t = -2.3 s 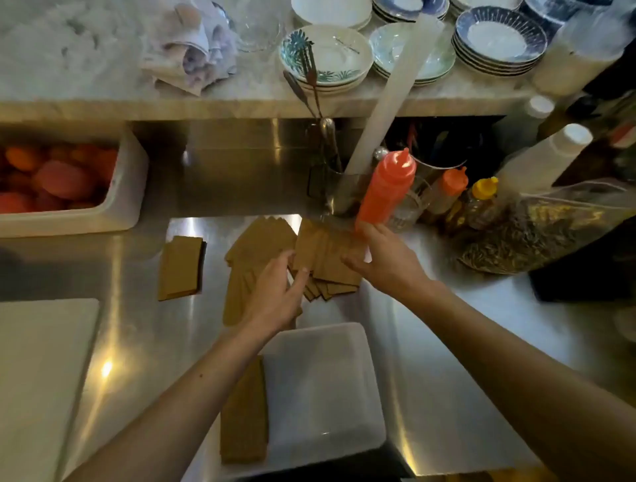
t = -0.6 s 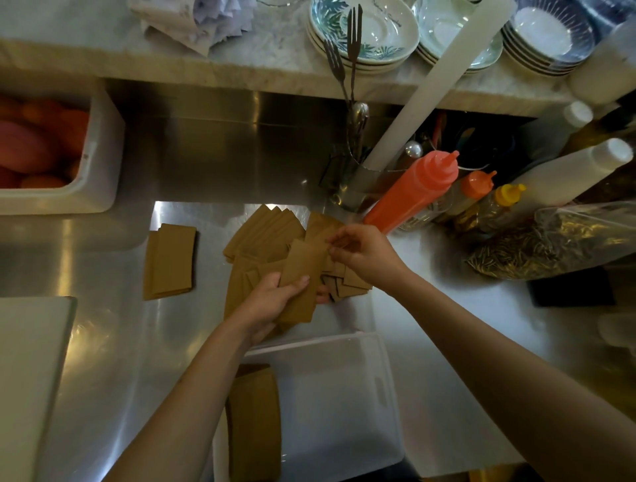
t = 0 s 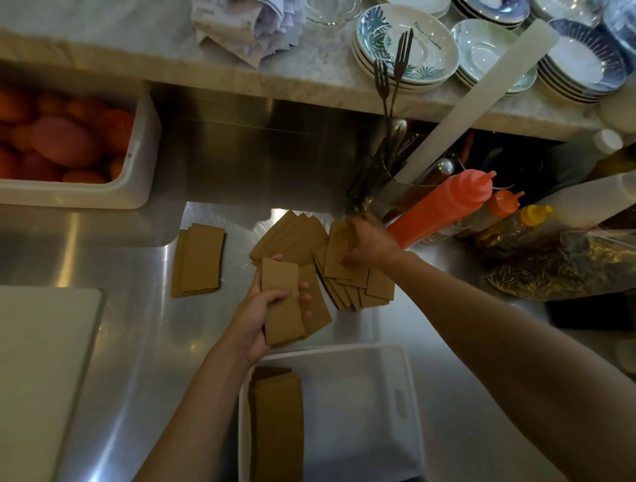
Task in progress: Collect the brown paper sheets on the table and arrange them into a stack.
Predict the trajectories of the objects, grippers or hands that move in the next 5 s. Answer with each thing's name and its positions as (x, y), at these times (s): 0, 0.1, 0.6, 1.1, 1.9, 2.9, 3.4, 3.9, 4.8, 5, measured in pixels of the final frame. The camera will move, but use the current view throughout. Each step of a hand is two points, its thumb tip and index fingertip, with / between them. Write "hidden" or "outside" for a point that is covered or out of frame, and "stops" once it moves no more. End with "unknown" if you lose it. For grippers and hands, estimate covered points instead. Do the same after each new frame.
stack of brown paper sheets: (282, 302) (280, 301) (286, 300) (285, 302) (290, 338) (312, 375) (343, 383) (352, 399) (328, 407) (333, 419)
brown paper sheets: (344, 250) (345, 251) (358, 266) (359, 259) (313, 311) hidden hidden hidden hidden hidden
brown paper sheets: (380, 282) (380, 282) (380, 282) (380, 282) (380, 282) (393, 277) (397, 290) (383, 288) (387, 414) (356, 420)
left hand: (289, 291)/(287, 257) (287, 284)/(286, 256) (296, 279)/(296, 256) (294, 280)/(294, 257) (297, 291)/(330, 294) (301, 320)/(317, 313) (340, 335)/(340, 314) (338, 348)/(347, 336) (304, 355)/(342, 343) (315, 376)/(351, 364)
right hand: (339, 256)/(348, 220) (340, 252)/(351, 217) (359, 259)/(358, 230) (360, 250)/(364, 231) (311, 298)/(313, 268) (383, 275)/(406, 249) (393, 286)/(404, 257) (382, 286)/(393, 245) (374, 380)/(369, 338) (347, 385)/(341, 336)

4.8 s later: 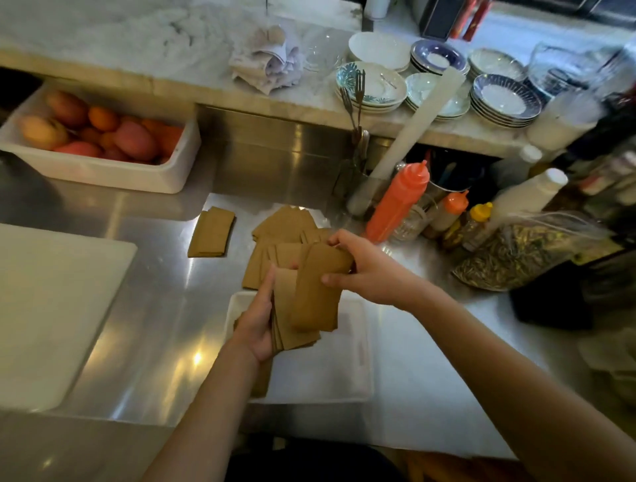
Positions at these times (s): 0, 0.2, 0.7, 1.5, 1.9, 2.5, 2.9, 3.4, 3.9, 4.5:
stack of brown paper sheets: (289, 313) (289, 312) (277, 315) (270, 325) (278, 333) (292, 325) (289, 317) (289, 327) (261, 327) (251, 331)
brown paper sheets: (320, 286) (301, 298) hidden hidden hidden hidden hidden hidden hidden hidden
brown paper sheets: (336, 255) (336, 255) (336, 255) (338, 260) (329, 256) (347, 251) (326, 284) (293, 316) hidden hidden
left hand: (273, 265)/(306, 272) (278, 272)/(309, 281) (271, 270)/(297, 277) (245, 279)/(274, 279) (258, 287)/(274, 287) (270, 282)/(287, 278) (268, 275)/(289, 275) (274, 283)/(297, 287) (233, 280)/(264, 281) (220, 286)/(249, 282)
right hand: (318, 276)/(319, 251) (301, 286)/(301, 254) (329, 255)/(334, 228) (334, 260)/(334, 233) (322, 255)/(324, 231) (348, 239)/(348, 233) (322, 264)/(317, 255) (280, 294)/(275, 270) (318, 250)/(317, 236) (319, 256)/(320, 234)

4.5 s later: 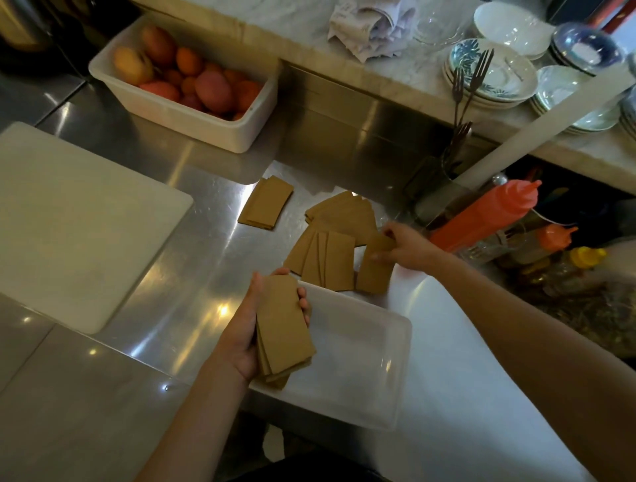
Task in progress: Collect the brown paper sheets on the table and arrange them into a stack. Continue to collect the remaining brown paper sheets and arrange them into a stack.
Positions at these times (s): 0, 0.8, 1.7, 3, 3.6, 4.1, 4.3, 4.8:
stack of brown paper sheets: (284, 326) (282, 326) (283, 310) (288, 305) (271, 278) (268, 251) (288, 249) (281, 237)
brown paper sheets: (376, 263) (352, 267) (370, 257) hidden hidden hidden hidden hidden
left hand: (264, 270)/(294, 272) (264, 270)/(294, 273) (271, 253)/(303, 261) (280, 249)/(322, 274) (258, 216)/(289, 238) (262, 206)/(276, 199) (270, 206)/(281, 209) (274, 185)/(290, 193)
right hand: (371, 258)/(379, 234) (344, 267)/(357, 243) (379, 239)/(381, 224) (290, 268)/(299, 240) (259, 274)/(298, 261) (318, 238)/(307, 245) (348, 235)/(321, 236) (328, 225)/(307, 227)

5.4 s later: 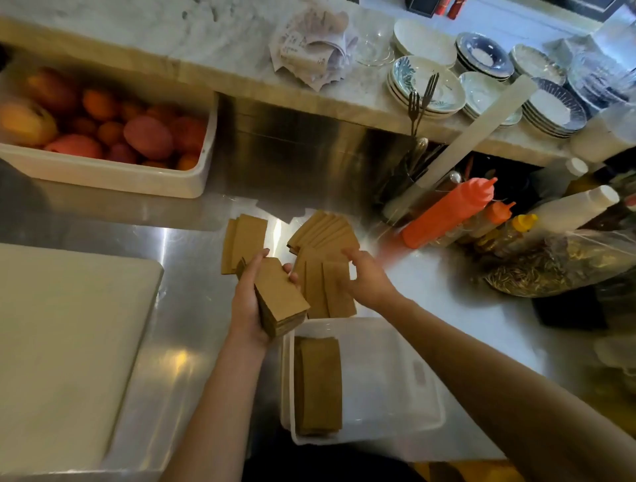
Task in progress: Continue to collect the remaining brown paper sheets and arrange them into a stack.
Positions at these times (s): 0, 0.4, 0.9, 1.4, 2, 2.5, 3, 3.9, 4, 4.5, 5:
stack of brown paper sheets: (278, 294) (262, 298) (261, 297) (262, 299) (274, 295) (288, 294) (266, 299) (251, 302) stops
brown paper sheets: (338, 288) (336, 289) (325, 289) (332, 285) (309, 281) (294, 289) hidden hidden hidden hidden hidden
left hand: (264, 254)/(277, 255) (248, 258)/(262, 256) (249, 257)/(263, 254) (252, 257)/(268, 257) (267, 249)/(288, 248) (273, 251)/(292, 241) (246, 253)/(276, 261) (226, 258)/(263, 268) (227, 258)/(263, 267) (228, 261)/(260, 267) (227, 259)/(256, 264)
right hand: (335, 274)/(343, 251) (332, 289)/(338, 258) (322, 288)/(325, 260) (333, 277)/(335, 256) (308, 261)/(312, 237) (285, 270)/(294, 241) (322, 260)/(324, 247) (303, 280)/(320, 256) (305, 279)/(321, 256) stops

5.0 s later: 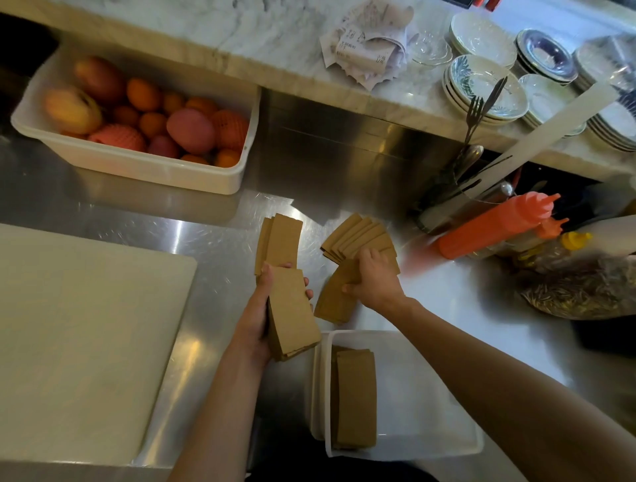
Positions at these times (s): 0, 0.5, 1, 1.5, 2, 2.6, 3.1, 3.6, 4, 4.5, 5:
stack of brown paper sheets: (292, 312) (298, 313) (313, 347) (327, 359) (332, 358) (351, 326) (365, 346) (372, 348) (371, 350) (382, 344) (388, 355)
brown paper sheets: (339, 291) (368, 277) (342, 334) (333, 357) hidden hidden hidden hidden hidden hidden hidden
brown paper sheets: (382, 252) (382, 252) (382, 252) (382, 252) (382, 252) (367, 267) (372, 269) (371, 260) (378, 265) (425, 273) (413, 308)
left hand: (273, 266)/(297, 270) (281, 267)/(303, 269) (317, 308)/(333, 288) (326, 320)/(339, 297) (325, 324)/(334, 295) (341, 289)/(333, 279) (354, 316)/(344, 296) (361, 315)/(349, 295) (362, 319)/(348, 297) (380, 309)/(362, 287) (381, 304)/(394, 299)
right hand: (344, 286)/(356, 262) (374, 272)/(373, 243) (343, 315)/(340, 277) (329, 332)/(341, 284) (370, 308)/(384, 291) (375, 270)/(403, 254) (384, 271)/(399, 254) (382, 260)/(403, 249) (396, 264)/(401, 251) (451, 268)/(448, 254) (443, 303)/(431, 270)

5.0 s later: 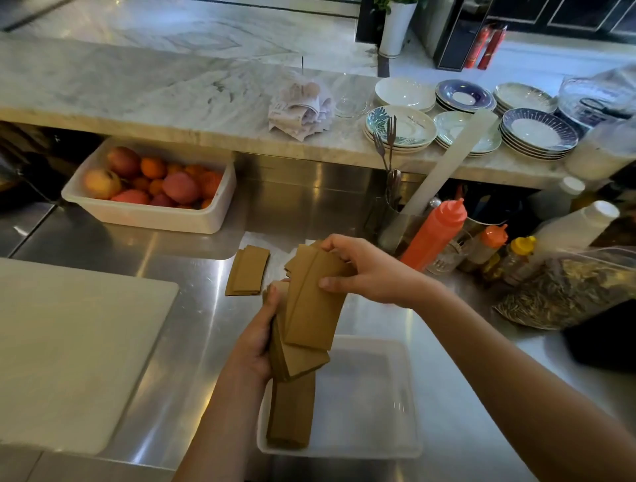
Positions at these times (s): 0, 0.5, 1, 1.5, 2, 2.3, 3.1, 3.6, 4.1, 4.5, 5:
stack of brown paper sheets: (293, 336) (284, 326) (275, 326) (260, 305) (265, 300) (257, 288) (259, 281) (257, 285) (261, 291) (262, 302) (266, 300)
brown paper sheets: (317, 296) (290, 305) (271, 298) (248, 287) hidden hidden hidden hidden hidden hidden hidden
brown paper sheets: (318, 261) (318, 261) (318, 261) (318, 261) (318, 261) (318, 261) (322, 262) (323, 263) (318, 253) (282, 280) (269, 293)
left hand: (278, 288)/(305, 292) (267, 285)/(299, 291) (259, 298)/(292, 288) (237, 266)/(274, 265) (247, 266)/(276, 272) (240, 256)/(267, 267) (245, 253)/(264, 258) (241, 252)/(267, 264) (247, 254)/(271, 265) (254, 261)/(279, 268) (240, 270)/(287, 269)
right hand: (320, 281)/(314, 257) (291, 286)/(288, 251) (273, 281)/(279, 271) (257, 277)/(262, 273) (262, 271)/(259, 269) (314, 252)/(328, 244) (319, 258)/(341, 246) (324, 258)/(342, 246) (323, 245)/(326, 226) (282, 266)/(280, 236) (262, 271)/(263, 233)

